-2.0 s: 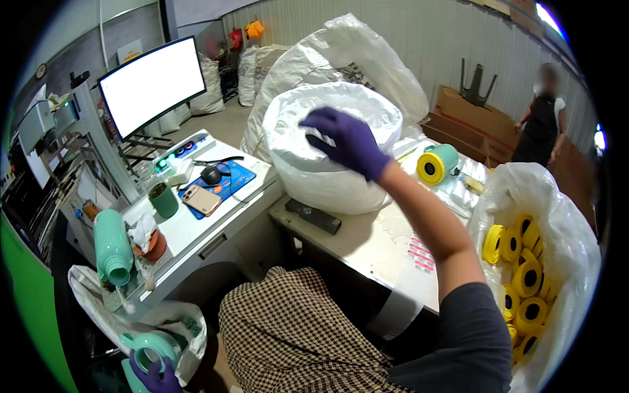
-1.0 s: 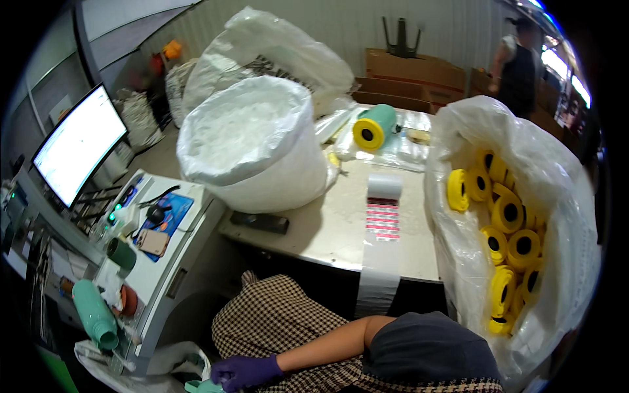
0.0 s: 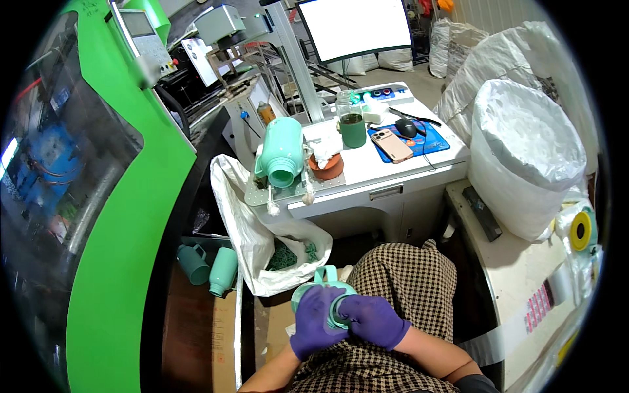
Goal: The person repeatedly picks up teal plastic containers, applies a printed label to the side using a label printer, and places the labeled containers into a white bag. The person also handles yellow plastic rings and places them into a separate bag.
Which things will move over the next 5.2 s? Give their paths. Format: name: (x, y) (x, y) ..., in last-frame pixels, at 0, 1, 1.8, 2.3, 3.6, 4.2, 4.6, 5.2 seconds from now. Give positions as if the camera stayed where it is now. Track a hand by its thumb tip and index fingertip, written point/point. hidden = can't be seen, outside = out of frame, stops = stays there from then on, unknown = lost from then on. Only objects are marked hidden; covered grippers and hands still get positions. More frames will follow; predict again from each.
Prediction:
teal plastic flask shell with handle: (322, 298) (361, 279) (395, 292) (393, 293) (392, 292) (221, 260) (270, 164) (296, 151)
teal plastic flask shell with handle: (282, 151) (282, 151) (282, 151) (282, 151) (282, 151) (288, 154) (395, 321) (392, 326)
small red and white sticker: hidden hidden (530, 319) (528, 320) (402, 262) hidden hidden hidden
left hand: (352, 325)/(343, 290) (356, 325)/(350, 303) (371, 348)/(377, 351) (369, 351)/(377, 351) (372, 353)/(380, 345) (229, 313)/(202, 306) (290, 199)/(270, 185) (338, 223)/(324, 192)
right hand: (350, 322)/(341, 315) (434, 320)/(440, 307) (525, 317)/(532, 317) (526, 322)/(531, 321) (432, 243)/(453, 221) (300, 188)/(296, 184) (456, 336)/(462, 317) (393, 350)/(401, 319)

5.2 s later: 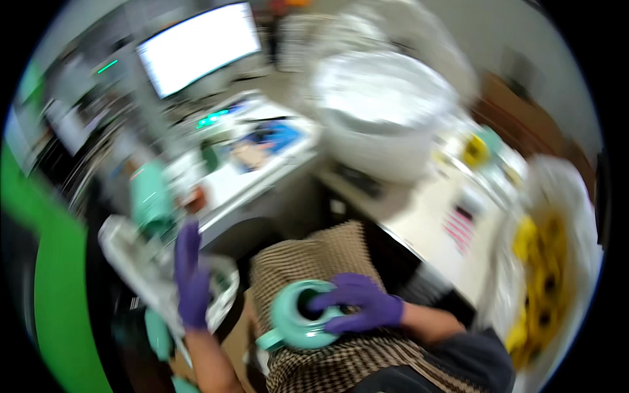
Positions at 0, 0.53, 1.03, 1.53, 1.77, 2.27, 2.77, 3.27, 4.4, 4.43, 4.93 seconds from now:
teal plastic flask shell with handle: (304, 315) (293, 313) (277, 303) (300, 280) (297, 285) (329, 279) (332, 260) (367, 215) hidden hidden hidden
teal plastic flask shell with handle: hidden hidden hidden (205, 391) (205, 391) (205, 391) hidden hidden outside outside (180, 351)
yellow base cap with black center: (524, 239) (524, 239) (520, 208) (345, 237) (346, 249) (381, 224) (395, 238) (363, 306) hidden hidden hidden
left hand: (210, 251)/(187, 229) (261, 321)/(247, 279) (225, 317)/(215, 303) (231, 307)/(244, 293) (232, 314)/(237, 299) (291, 335)/(262, 300) (269, 302)/(267, 290) (216, 284)/(202, 259) outside outside (199, 377)/(194, 374)
right hand: (325, 333)/(311, 305) (435, 214)/(430, 205) (517, 210)/(528, 200) (362, 267)/(353, 225) (366, 275)/(353, 239) (398, 234)/(382, 220) (403, 264)/(393, 240) (399, 258)/(376, 252) (382, 235)/(371, 227) (380, 234)/(369, 227) (320, 275)/(311, 259)

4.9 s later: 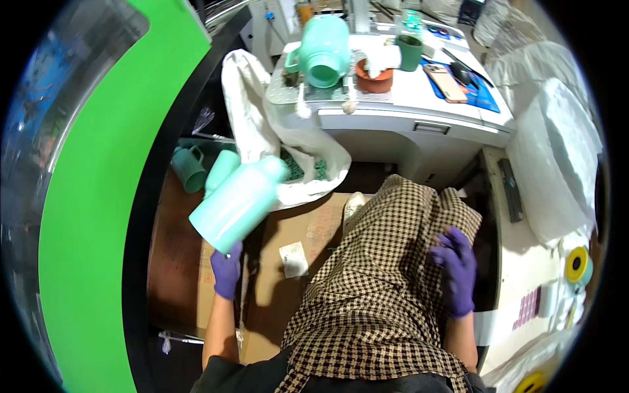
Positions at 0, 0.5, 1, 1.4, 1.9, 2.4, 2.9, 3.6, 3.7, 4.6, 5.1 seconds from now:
teal plastic flask shell with handle: (237, 204) (367, 243) (346, 241) (342, 235) (344, 229) (331, 245) (340, 234) (337, 227) (343, 227) stops
translucent white sealing ring: hidden hidden hidden hidden hidden hidden hidden (591, 139) (568, 166) hidden hidden
left hand: (238, 243)/(235, 236) (304, 256)/(280, 210) (387, 281)/(405, 247) (380, 288)/(400, 260) (377, 276)/(399, 251) (352, 279)/(334, 273) (362, 256)/(348, 216) (356, 250)/(321, 194) (362, 250)/(329, 191) (392, 267)/(385, 219) (394, 269)/(395, 231)
right hand: (445, 249)/(447, 228) (396, 282)/(431, 246) (394, 291)/(395, 269) (385, 286)/(387, 277) (433, 269)/(427, 268) (339, 203)/(331, 169) (578, 129)/(580, 125) (586, 138)/(589, 142) (561, 173)/(564, 170) (381, 270)/(373, 260) (389, 266)/(381, 262)

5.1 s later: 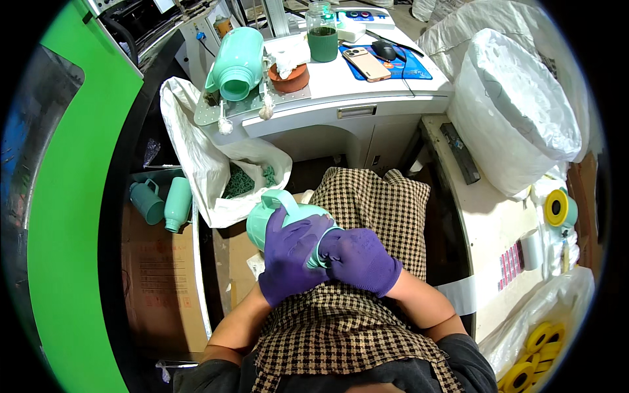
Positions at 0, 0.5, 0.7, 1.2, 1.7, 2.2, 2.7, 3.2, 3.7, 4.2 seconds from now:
teal plastic flask shell with handle: (238, 62) (238, 62) (238, 62) (238, 62) (238, 62) (238, 62) (238, 62) (236, 60) (390, 256) (369, 280)
teal plastic flask shell with handle: (289, 226) (284, 225) (285, 225) (309, 192) (334, 217) (343, 226) (352, 228) (206, 220) (231, 79) (242, 65)
small red and white sticker: hidden hidden hidden (522, 280) (506, 284) (450, 222) (382, 195) hidden hidden hidden
left hand: (338, 260)/(328, 222) (337, 253)/(327, 214) (334, 255)/(327, 219) (340, 269)/(346, 254) (331, 290)/(346, 292) (315, 261)/(350, 284) (340, 295)/(354, 298) (190, 280)/(179, 269) (236, 122)/(212, 106) (258, 98)/(226, 80)
right hand: (332, 257)/(324, 255) (331, 249)/(324, 244) (325, 256)/(325, 250) (393, 289)/(398, 269) (497, 286)/(503, 287) (432, 221)/(430, 219) (387, 190)/(405, 177) (253, 97)/(247, 90) (446, 284)/(453, 263) (388, 302)/(405, 282)

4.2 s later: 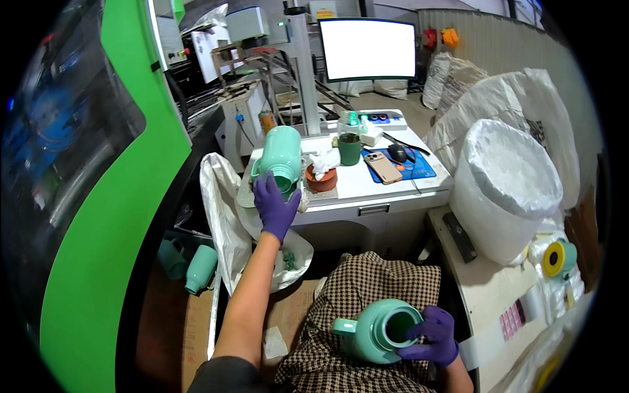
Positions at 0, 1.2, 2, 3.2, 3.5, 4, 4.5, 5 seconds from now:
teal plastic flask shell with handle: (381, 331) (332, 318) (395, 292) (586, 224) (575, 234) hidden hidden hidden
teal plastic flask shell with handle: hidden hidden hidden hidden hidden (194, 290) (184, 322) (184, 322)
yellow base cap with black center: hidden hidden (450, 277) (560, 243) (568, 210) hidden hidden hidden
left hand: (297, 193)/(274, 173) (276, 291)/(281, 278) (309, 286)/(326, 284) (335, 296)/(337, 275) (320, 317)/(321, 308) (196, 299)/(200, 299) (180, 280)/(181, 287) (194, 290)/(182, 292)

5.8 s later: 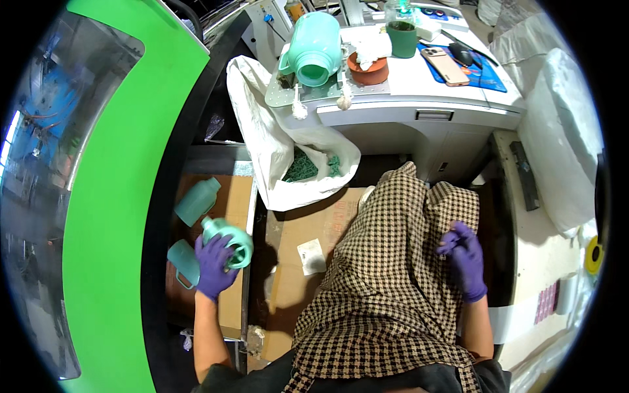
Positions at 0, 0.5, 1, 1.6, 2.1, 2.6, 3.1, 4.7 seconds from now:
teal plastic flask shell with handle: (227, 243) (369, 233) (339, 233) (329, 258) (338, 251) (364, 247) (357, 234) (447, 231)
left hand: (238, 264)/(231, 253) (383, 274)/(394, 229) (393, 296)/(416, 244) (358, 283)/(348, 266) (335, 267)/(320, 261) (357, 262)/(349, 240) (359, 251)/(342, 208) (377, 278)/(389, 262)
right hand: (448, 248)/(450, 226) (371, 277)/(380, 248) (381, 285)/(389, 267) (421, 249)/(421, 227) (489, 141)/(490, 123) unknown

